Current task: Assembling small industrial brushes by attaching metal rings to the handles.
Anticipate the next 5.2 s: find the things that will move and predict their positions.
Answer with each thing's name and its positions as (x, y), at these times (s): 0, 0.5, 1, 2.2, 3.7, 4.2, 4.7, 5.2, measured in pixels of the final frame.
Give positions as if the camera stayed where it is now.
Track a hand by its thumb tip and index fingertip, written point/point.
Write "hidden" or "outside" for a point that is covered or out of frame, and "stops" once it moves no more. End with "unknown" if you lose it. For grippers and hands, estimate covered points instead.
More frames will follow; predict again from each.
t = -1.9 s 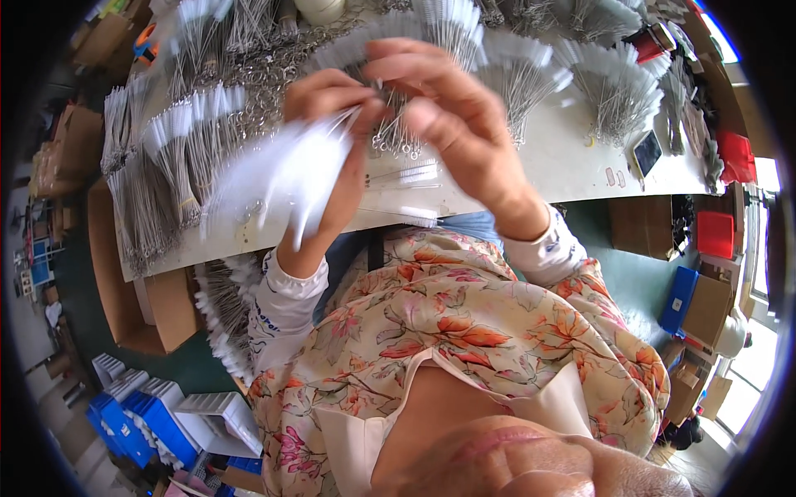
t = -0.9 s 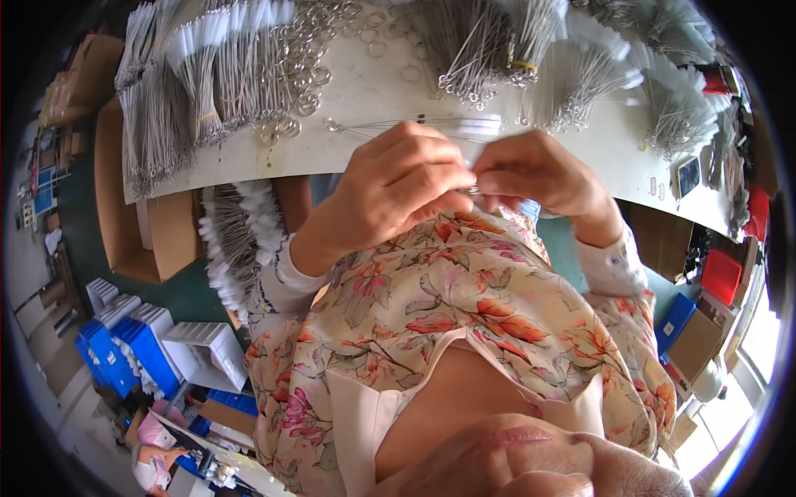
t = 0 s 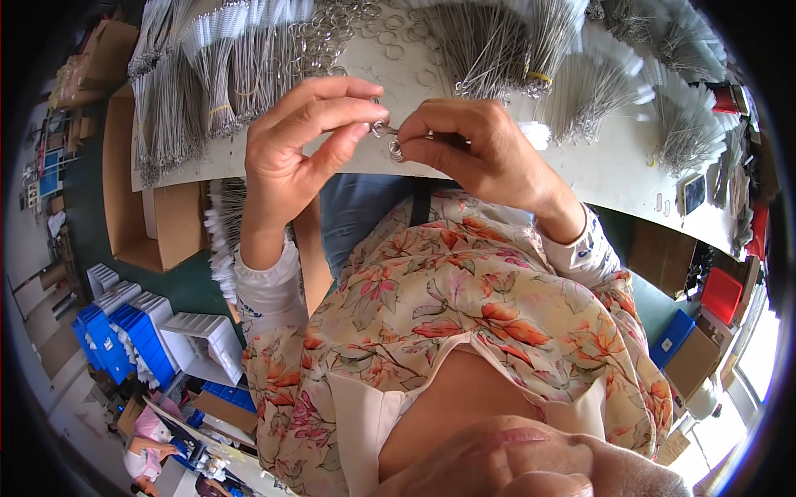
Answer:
bunch of white wire brushes: (466, 139) (414, 138) (396, 153) (317, 146) hidden hidden hidden hidden
wire brush set on a metal ring: (429, 139) (398, 142) (391, 154) (304, 154) hidden hidden hidden hidden
left hand: (360, 122)/(373, 104) (378, 109)/(381, 71) (358, 110)/(381, 73) (286, 91)/(323, 82) outside outside outside outside
right hand: (414, 151)/(408, 145) (407, 101)/(393, 106) (410, 125)/(408, 124) (357, 134)/(350, 121) (499, 36)/(490, 27) outside unknown

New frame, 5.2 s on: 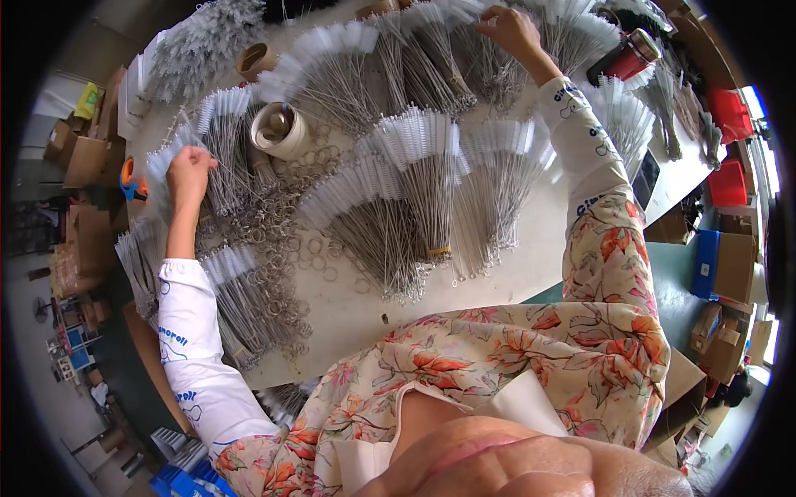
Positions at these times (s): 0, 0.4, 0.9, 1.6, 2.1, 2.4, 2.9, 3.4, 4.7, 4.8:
bunch of white wire brushes: hidden (133, 183) (217, 311) (216, 267) (319, 289) (353, 317) (376, 338) (483, 266) (381, 303) (385, 298)
metal split ring: hidden hidden hidden hidden hidden hidden hidden (329, 244) (317, 326) (317, 322)
left hand: (203, 148)/(203, 155) (140, 200)/(149, 183) (227, 324)/(241, 316) (252, 289)/(263, 274) (311, 258)/(297, 267) (343, 284)/(332, 290) (356, 371)/(332, 315) (328, 247)/(322, 245) (310, 329)/(311, 312) (314, 328)/(311, 307)
right hand: (480, 23)/(486, 22) outside (419, 39)/(427, 31) (364, 3)/(366, 12) (340, 201)/(325, 192) (329, 226)/(310, 237) (351, 335)/(347, 330) (433, 277)/(438, 273) (348, 326)/(333, 329) (346, 323)/(331, 325)

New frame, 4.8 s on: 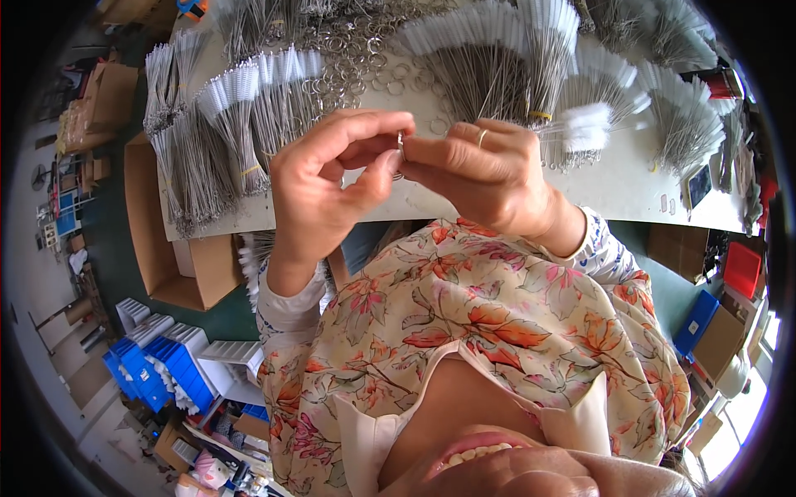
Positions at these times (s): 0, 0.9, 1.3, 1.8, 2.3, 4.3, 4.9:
bunch of white wire brushes: (510, 144) (408, 136) (415, 144) (467, 149) (449, 173) (425, 178) (425, 178)
metal split ring: (400, 147) (390, 129) (382, 127) (381, 136) (375, 172) (362, 180) (362, 180)
bunch of white wire brushes: hidden hidden hidden hidden hidden (159, 141) (289, 37)
left hand: (391, 155)/(402, 121) (374, 140)/(373, 103) (367, 138)/(379, 106) (366, 137)/(378, 118) (286, 99)/(277, 98) (167, 159)/(169, 151) (335, 68)/(349, 46)
right hand: (431, 172)/(418, 159) (407, 137)/(397, 134) (402, 153)/(395, 143) (407, 144)/(388, 132) (399, 166)/(392, 160) (671, 86)/(667, 81) (678, 40)/(646, 16)

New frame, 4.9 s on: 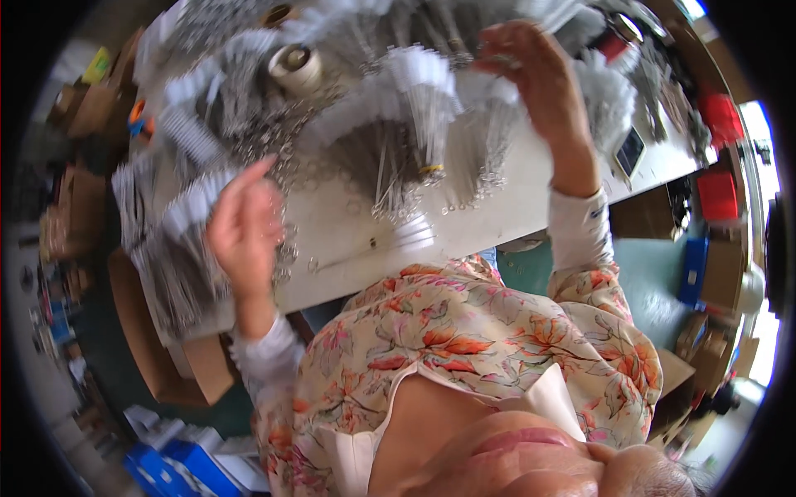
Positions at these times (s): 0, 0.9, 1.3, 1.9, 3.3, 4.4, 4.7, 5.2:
bunch of white wire brushes: (376, 246) (376, 246) (376, 246) (372, 238) (315, 254) (267, 260) (308, 307) (274, 321)
metal split ring: (313, 265) hidden hidden (307, 246) (286, 250) (238, 266) (325, 270) hidden
bunch of white wire brushes: (218, 168) (354, 229) (393, 261) (391, 243) (297, 278) (237, 314) (290, 330) (268, 327)
left hand: (256, 187)/(264, 163) (367, 314)/(292, 157) (372, 278)/(355, 253) (304, 252)/(305, 250) (267, 260)/(263, 244) (208, 300)/(222, 281) (320, 303)/(314, 292) (272, 317)/(262, 309)
right hand: (537, 37)/(501, 32) (315, 241)/(310, 243) (369, 262)/(370, 267) (343, 260)/(341, 254) (291, 261)/(289, 258) (260, 294)/(247, 267) (313, 273)/(317, 275) (345, 278)/(343, 278)

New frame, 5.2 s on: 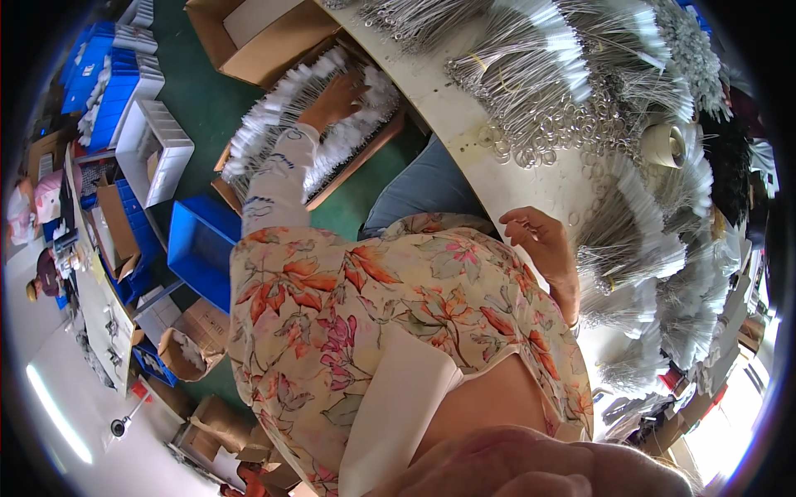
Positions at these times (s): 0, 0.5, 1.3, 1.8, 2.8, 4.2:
bunch of white wire brushes: hidden hidden outside (627, 34) (585, 12) (643, 240)
left hand: (361, 103)/(367, 88) outside outside (632, 62)/(620, 54) (570, 23)/(566, 44) (660, 261)/(668, 261)
right hand: (513, 226)/(506, 220) (582, 234)/(577, 224) (685, 163)/(686, 162) (732, 239)/(730, 238) (696, 271)/(695, 277) (667, 308)/(676, 285)

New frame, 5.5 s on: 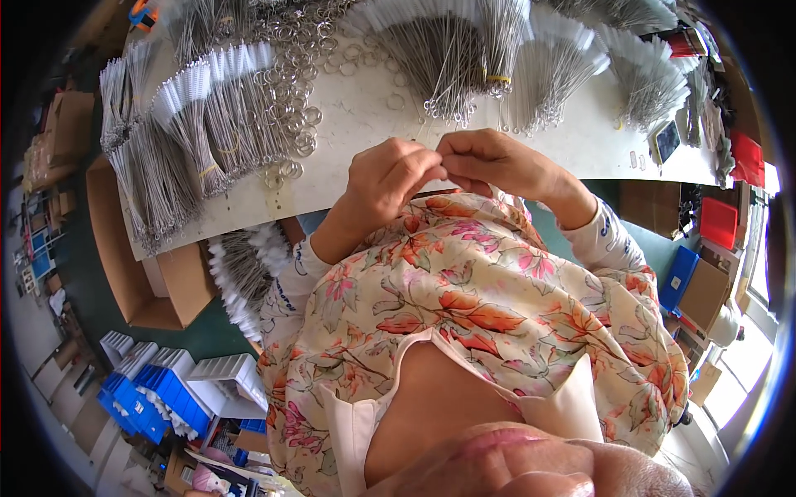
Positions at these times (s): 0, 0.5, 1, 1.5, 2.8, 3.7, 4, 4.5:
bunch of white wire brushes: (466, 180) (536, 143) (432, 124) (467, 106) (404, 150) stops
metal split ring: hidden (341, 85) (357, 106) (359, 124) (324, 153) (324, 153) (324, 153) hidden
few thin wire brushes: hidden hidden hidden hidden hidden (139, 172) (116, 102) outside
white-bristled wire brushes: hidden hidden hidden hidden hidden (527, 18) (532, 31) (456, 50)
left hand: (443, 171)/(436, 154) (349, 84)/(342, 79) (344, 86)/(344, 80) (350, 127)/(353, 90) (240, 101)/(233, 109) (152, 176)/(153, 176) (135, 116)/(136, 105) outside/(443, 2)
right hand: (447, 161)/(449, 175) (482, 131)/(477, 129) (375, 129)/(369, 122) (390, 148)/(372, 137) (366, 92)/(365, 84) (537, 34)/(532, 45) (543, 43)/(535, 48) (461, 66)/(449, 62)

